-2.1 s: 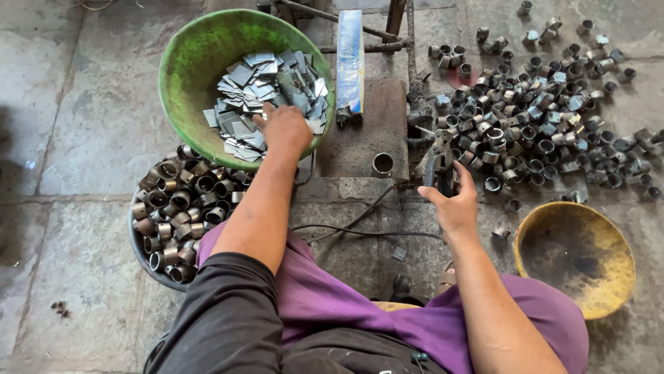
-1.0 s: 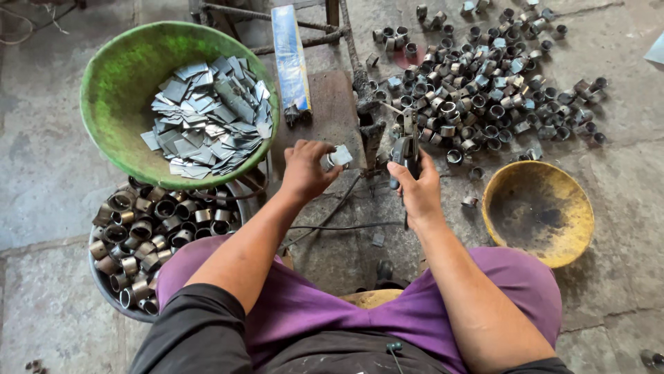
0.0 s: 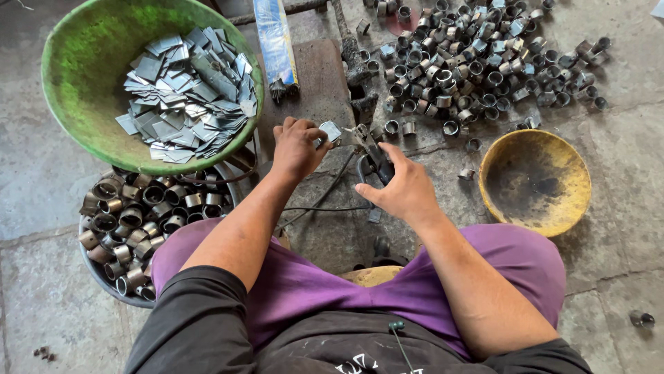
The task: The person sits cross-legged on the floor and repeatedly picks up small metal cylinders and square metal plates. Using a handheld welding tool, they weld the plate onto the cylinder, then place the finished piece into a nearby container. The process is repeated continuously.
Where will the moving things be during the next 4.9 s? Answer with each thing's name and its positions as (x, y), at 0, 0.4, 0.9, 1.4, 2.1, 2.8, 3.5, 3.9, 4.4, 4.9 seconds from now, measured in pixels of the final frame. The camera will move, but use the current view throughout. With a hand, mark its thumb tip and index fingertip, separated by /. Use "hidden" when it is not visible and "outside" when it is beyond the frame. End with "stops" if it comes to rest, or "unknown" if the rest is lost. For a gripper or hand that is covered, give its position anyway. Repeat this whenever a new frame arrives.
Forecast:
black welding electrode holder: (376, 158) (372, 161) (370, 160) (371, 164) (379, 147) (343, 173) (337, 174) (338, 177) (424, 135) (422, 133)
left hand: (329, 145)/(324, 140) (330, 147)/(324, 141) (328, 145)/(325, 139) (327, 149)/(322, 132) (331, 148)/(323, 142) (271, 88)/(269, 77) (275, 89)/(273, 78) (275, 89)/(271, 78) (306, 112)/(305, 83) (334, 145)/(341, 109)
right hand: (358, 187)/(383, 144) (357, 190)/(380, 148) (355, 189)/(377, 149) (353, 190)/(377, 148) (371, 163)/(387, 135) (345, 193)/(346, 161) (339, 192)/(339, 161) (338, 191)/(339, 161) (437, 119)/(427, 115) (436, 125)/(426, 127)

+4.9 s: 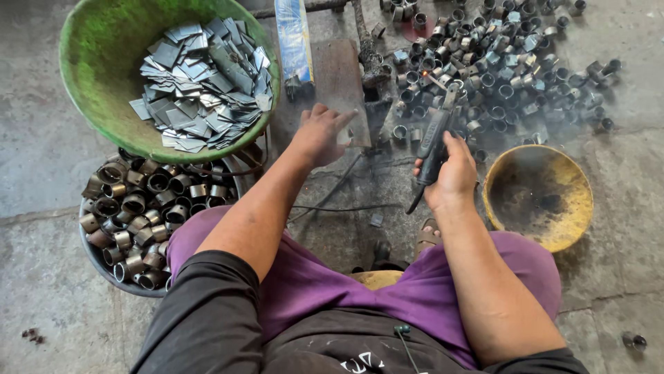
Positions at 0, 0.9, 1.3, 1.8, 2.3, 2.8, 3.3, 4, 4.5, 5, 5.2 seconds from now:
black welding electrode holder: (436, 140) (378, 161) (326, 172) (325, 173) (328, 168) (383, 131) (439, 124) (426, 134) (426, 136) (421, 136) (420, 139)
short metal cylinder: hidden hidden hidden hidden (158, 194) (280, 137) (346, 129) stops
square metal plate: hidden hidden hidden hidden hidden hidden hidden hidden hidden (322, 105) (350, 126)
left hand: (345, 147)/(355, 110) (99, 153)/(94, 151) (196, 222)/(187, 215) (207, 222)/(206, 215) (163, 199)/(165, 195) (277, 150)/(297, 110) (346, 141)/(345, 115) (243, 109)/(233, 95) (239, 108)/(225, 99) (319, 122)/(308, 101) (346, 139)/(339, 120)
right hand: (451, 134)/(440, 135) (368, 176)/(377, 141) (321, 199)/(323, 153) (320, 198)/(323, 156) (323, 193)/(326, 153) (372, 154)/(386, 117) (423, 140)/(436, 116) (409, 151)/(424, 125) (410, 151)/(427, 125) (402, 155)/(423, 123) (398, 158)/(424, 127)

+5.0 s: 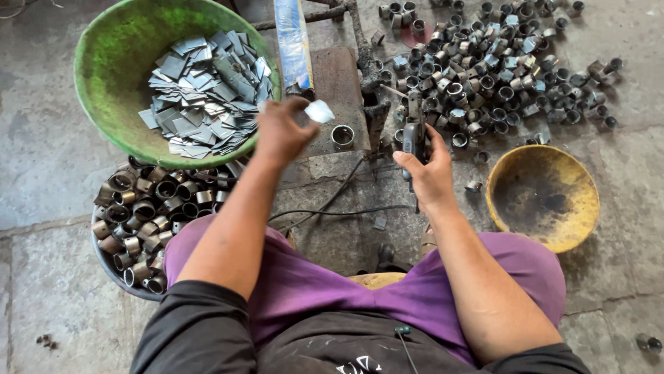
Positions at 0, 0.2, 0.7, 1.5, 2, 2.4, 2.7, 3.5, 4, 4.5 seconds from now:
black welding electrode holder: (414, 138) (413, 141) (401, 146) (395, 152) (381, 158) (378, 158) (377, 158) (376, 160) (380, 150) (341, 172)
square metal plate: (320, 111) (347, 131) (342, 132) stops
left hand: (317, 128)/(306, 108) (343, 144)/(336, 126) (340, 145)/(332, 126) (339, 145)/(332, 125) (338, 144)/(333, 139) (338, 148)/(334, 138) (338, 148)/(334, 139) (340, 145)/(327, 126) (321, 126)/(317, 114) (294, 111)/(289, 96)
right hand: (396, 156)/(415, 126) (393, 159)/(417, 129) (382, 171)/(415, 133) (370, 175)/(399, 146) (361, 184)/(386, 154) (359, 182)/(383, 154) (358, 183)/(381, 157) (357, 181)/(381, 151) (373, 163)/(385, 135) (340, 191)/(343, 159)

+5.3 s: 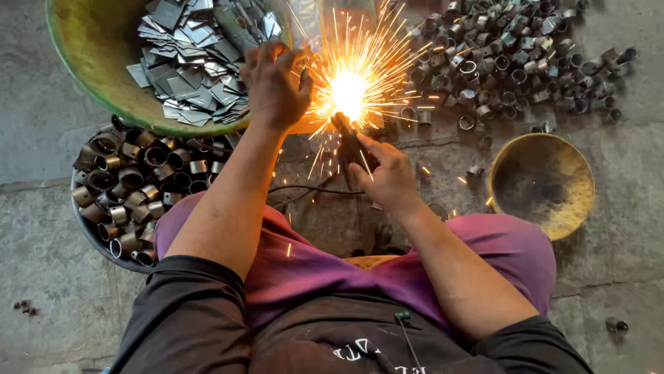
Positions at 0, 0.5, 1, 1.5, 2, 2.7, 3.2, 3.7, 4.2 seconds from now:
black welding electrode holder: (351, 145) (450, 125) (453, 123) (465, 123) (411, 131) (374, 143) (386, 141) (426, 113) (436, 118)
short metal cylinder: (353, 112) (353, 112) (354, 110) (403, 130) hidden hidden hidden hidden hidden
square metal plate: (354, 106) (354, 106) (352, 105) (403, 125) hidden hidden hidden hidden hidden
short metal cylinder: hidden hidden hidden hidden hidden (137, 209) (128, 157) (329, 105) (349, 108)
left hand: (305, 75)/(301, 55) (347, 126)/(355, 74) (348, 121)/(360, 75) (400, 146)/(410, 98) (108, 107)/(102, 104) (169, 199)/(154, 199) (134, 165)/(121, 152) (318, 105)/(318, 89) (342, 132)/(346, 115)
right hand: (351, 163)/(363, 132) (467, 114)/(457, 112) (466, 116)/(461, 107) (487, 113)/(475, 108) (393, 146)/(417, 111) (362, 164)/(374, 126) (368, 157)/(388, 113) (404, 132)/(431, 97) (414, 134)/(442, 100)

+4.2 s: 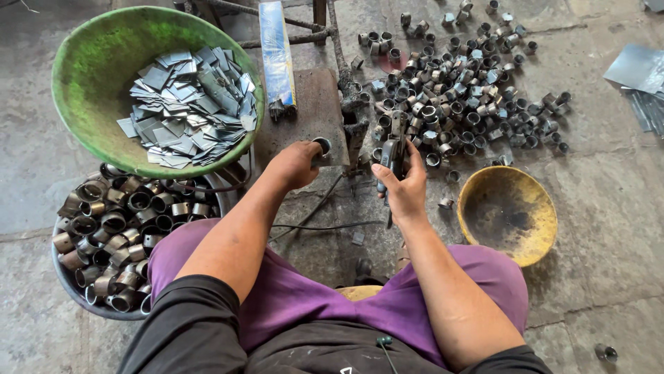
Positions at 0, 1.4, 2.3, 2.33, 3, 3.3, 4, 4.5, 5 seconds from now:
black welding electrode holder: (393, 152) (368, 155) (374, 154) (375, 153) (378, 151) (374, 154) (362, 166) stops
square metal plate: hidden hidden (250, 108) (267, 110) (326, 140) stops
left hand: (316, 169)/(319, 154) (234, 127)/(224, 117) (256, 124)/(247, 106) (269, 128)/(261, 110) (323, 154)/(316, 138) (324, 154)/(315, 133) (323, 153)/(318, 145) stops
right hand: (375, 166)/(398, 137) (350, 174)/(371, 143) (356, 171)/(377, 140) (356, 171)/(377, 140) (362, 173)/(383, 142) (356, 174)/(381, 141) (346, 190)/(370, 153) stops

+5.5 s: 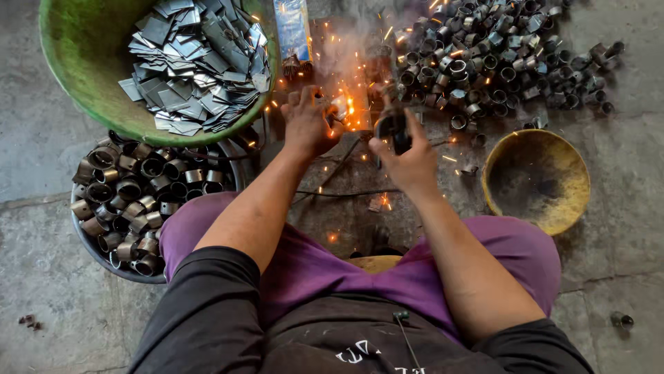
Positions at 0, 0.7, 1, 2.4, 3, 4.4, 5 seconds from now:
black welding electrode holder: (393, 127) (345, 153) (345, 152) (454, 122) (439, 126) (280, 165) (363, 130)
left hand: (336, 126)/(333, 106) (297, 103)/(294, 82) (294, 101)/(295, 84) (344, 128)/(359, 83) (369, 132)/(371, 89) (238, 227)/(236, 218) (303, 182)/(310, 155)
right hand: (375, 145)/(405, 111) (348, 171)/(350, 143) (348, 172)/(349, 146) (445, 136)/(462, 115) (445, 129)/(445, 108) (278, 203)/(279, 142) (351, 160)/(366, 106)

